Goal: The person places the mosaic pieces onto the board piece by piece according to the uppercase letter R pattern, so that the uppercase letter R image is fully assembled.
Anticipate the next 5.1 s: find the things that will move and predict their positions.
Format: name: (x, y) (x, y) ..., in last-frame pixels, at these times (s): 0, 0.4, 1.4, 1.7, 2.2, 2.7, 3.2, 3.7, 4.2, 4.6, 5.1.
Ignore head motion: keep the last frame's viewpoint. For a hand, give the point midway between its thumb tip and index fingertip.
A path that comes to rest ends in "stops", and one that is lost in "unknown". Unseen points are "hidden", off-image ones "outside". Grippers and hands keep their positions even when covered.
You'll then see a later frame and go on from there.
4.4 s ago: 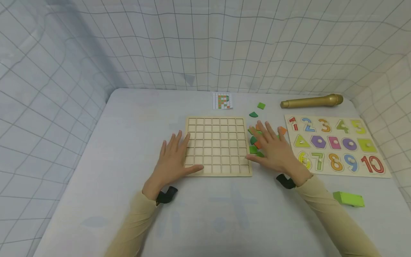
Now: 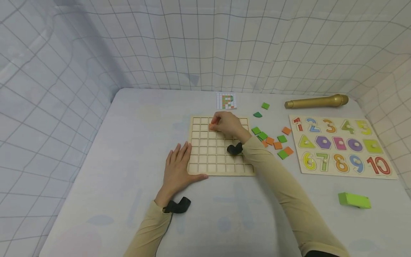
green square mosaic tile: (256, 131) (256, 131) (256, 131) (256, 131) (256, 131) (256, 130) (256, 130) (256, 129) (244, 126) (222, 130) (212, 133)
right hand: (205, 127) (204, 127) (218, 118) (234, 115) (249, 123) (250, 129) (250, 131) (250, 130) (238, 128) (216, 131) (206, 133)

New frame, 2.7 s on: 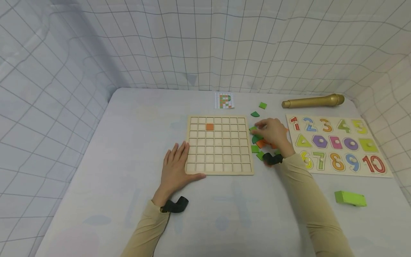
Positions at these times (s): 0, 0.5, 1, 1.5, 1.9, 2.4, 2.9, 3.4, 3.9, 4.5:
green square mosaic tile: (253, 129) (254, 129) (253, 129) (241, 125) (219, 130) (209, 132) stops
right hand: (247, 129) (247, 130) (247, 129) (235, 127) (214, 131) (204, 133) (204, 133) (204, 134) (204, 132) (241, 117)

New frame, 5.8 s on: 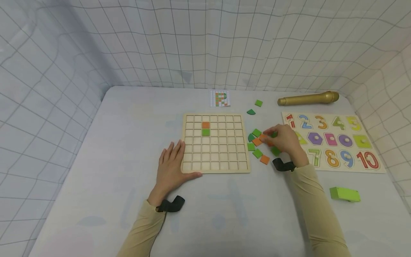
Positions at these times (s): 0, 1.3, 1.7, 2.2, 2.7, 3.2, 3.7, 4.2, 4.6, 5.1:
orange square mosaic tile: (263, 138) (234, 128) (214, 133) (206, 139) stops
right hand: (256, 136) (229, 130) (208, 135) (200, 139) (200, 139) (200, 141) (214, 130) (242, 120) (250, 124) (249, 130)

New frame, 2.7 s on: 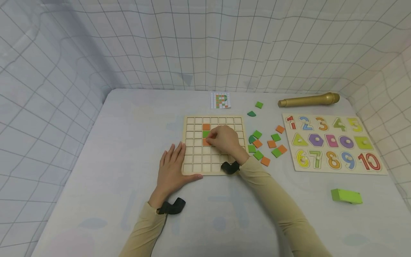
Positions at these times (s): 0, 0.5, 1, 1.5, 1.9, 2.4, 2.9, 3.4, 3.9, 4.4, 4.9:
green square mosaic tile: (258, 134) (258, 134) (258, 134) (258, 134) (258, 134) (257, 134) (256, 134) (257, 132) (227, 135) (208, 147) (206, 149)
right hand: (200, 141) (200, 142) (215, 132) (242, 121) (250, 126) (250, 132) (251, 133) (249, 133) (220, 138) (202, 147) (199, 149)

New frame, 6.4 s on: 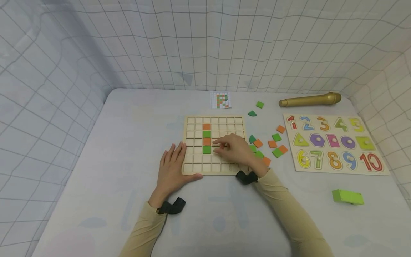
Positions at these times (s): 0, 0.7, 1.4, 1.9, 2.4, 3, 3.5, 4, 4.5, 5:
orange square mosaic tile: (258, 143) (259, 143) (259, 143) (259, 142) (256, 139) (215, 151) (206, 157) stops
right hand: (207, 147) (244, 133) (251, 141) (252, 142) (246, 141) (209, 154) (199, 158) (200, 158) (201, 159) (203, 155)

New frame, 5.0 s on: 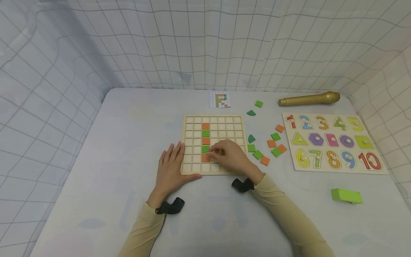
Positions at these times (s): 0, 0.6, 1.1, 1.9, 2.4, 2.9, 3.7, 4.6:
green square mosaic tile: (251, 148) (251, 148) (251, 148) (252, 148) (252, 148) (241, 146) (206, 164) (205, 167)
right hand: (202, 155) (232, 138) (246, 143) (245, 148) (246, 149) (235, 148) (199, 165) (199, 167)

